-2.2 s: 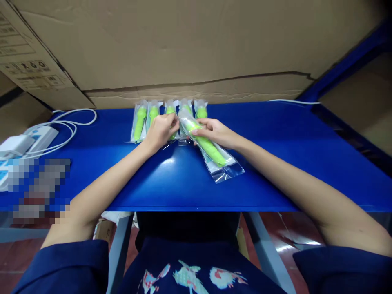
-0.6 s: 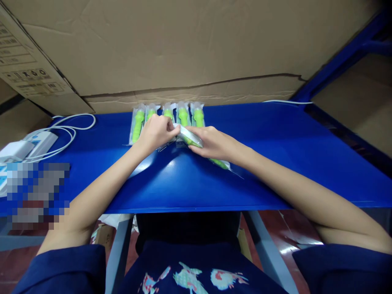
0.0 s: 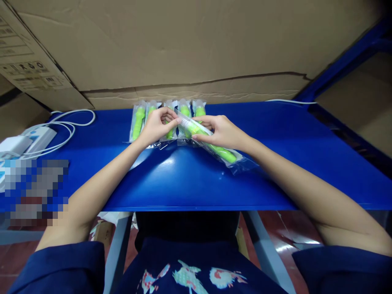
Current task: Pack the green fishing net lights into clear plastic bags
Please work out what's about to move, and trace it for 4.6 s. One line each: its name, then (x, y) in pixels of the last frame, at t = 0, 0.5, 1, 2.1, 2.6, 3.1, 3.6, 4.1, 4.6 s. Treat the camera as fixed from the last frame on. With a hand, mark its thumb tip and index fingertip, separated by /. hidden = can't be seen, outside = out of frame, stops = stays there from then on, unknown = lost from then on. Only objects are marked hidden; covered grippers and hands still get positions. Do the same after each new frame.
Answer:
green fishing net light: (207, 140) (206, 141) (205, 142) (216, 134) (186, 116) (105, 123) (121, 122) (123, 121) (126, 119)
clear plastic bag: (213, 146) (211, 146) (209, 146) (223, 138) (243, 130) (275, 118) (278, 121) (282, 127) (282, 127)
green fishing net light: (200, 113) (200, 113) (200, 113) (200, 113) (200, 113) (200, 113) (200, 113) (207, 117) (208, 107)
clear plastic bag: (200, 111) (200, 111) (200, 111) (200, 111) (200, 111) (200, 111) (200, 111) (209, 120) (210, 110)
left hand: (180, 120)/(176, 120) (179, 123)/(175, 124) (174, 121)/(174, 125) (179, 127)/(185, 117) (157, 108)/(157, 105) (91, 95)/(103, 97) (130, 110)/(121, 106) (149, 109)/(147, 103) (163, 118)/(166, 112)
right hand: (192, 138)/(186, 124) (194, 140)/(183, 126) (193, 140)/(183, 122) (207, 135)/(197, 135) (224, 128)/(215, 128) (263, 112)/(265, 111) (237, 105)/(236, 98) (203, 123)/(206, 123) (212, 119)/(212, 109)

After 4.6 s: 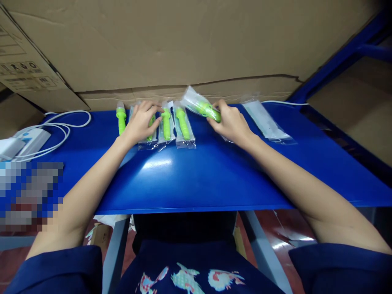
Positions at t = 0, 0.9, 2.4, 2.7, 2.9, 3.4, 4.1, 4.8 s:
green fishing net light: (205, 109) (187, 122) (109, 126) (115, 125) (115, 131) (112, 126) stops
clear plastic bag: (207, 112) (193, 126) (265, 116) (269, 116) stops
green fishing net light: (182, 123) (182, 123) (182, 123) (182, 123) (182, 123) (200, 133) (192, 130) (188, 124)
clear plastic bag: (183, 126) (183, 126) (183, 126) (183, 126) (183, 126) (202, 137) (199, 136) (196, 130)
left hand: (161, 119)/(164, 114) (160, 115)/(158, 113) (94, 104)/(98, 104) (124, 108)/(107, 100) (132, 103)/(120, 96) (159, 116)/(157, 109) (169, 124)/(166, 118) (158, 108)/(157, 108)
right hand: (209, 120)/(209, 110) (196, 132)/(195, 123) (253, 115)/(285, 92) (222, 114)/(222, 101) (192, 135)/(182, 130) (193, 131)/(201, 123) (193, 136)/(188, 125) (196, 133)/(189, 121)

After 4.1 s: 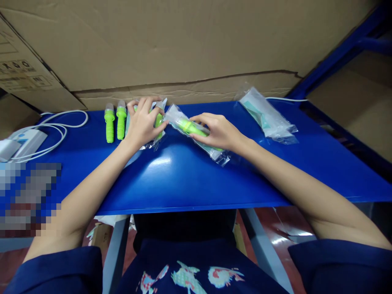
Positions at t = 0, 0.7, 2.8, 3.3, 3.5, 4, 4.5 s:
green fishing net light: (190, 128) (186, 123) (103, 105) (106, 112) (109, 117) (114, 131) (130, 135)
clear plastic bag: (197, 135) (195, 128) (263, 115) (273, 114) (277, 110) (283, 116) (283, 116)
left hand: (167, 122)/(164, 117) (155, 107)/(155, 107) (85, 96)/(95, 97) (91, 98)/(99, 99) unknown
right hand: (192, 135)/(187, 123) (195, 131)/(187, 119) (246, 109)/(258, 100) (260, 113)/(264, 107) (265, 109)/(272, 103) (198, 120)/(193, 113) (163, 141)/(155, 133)

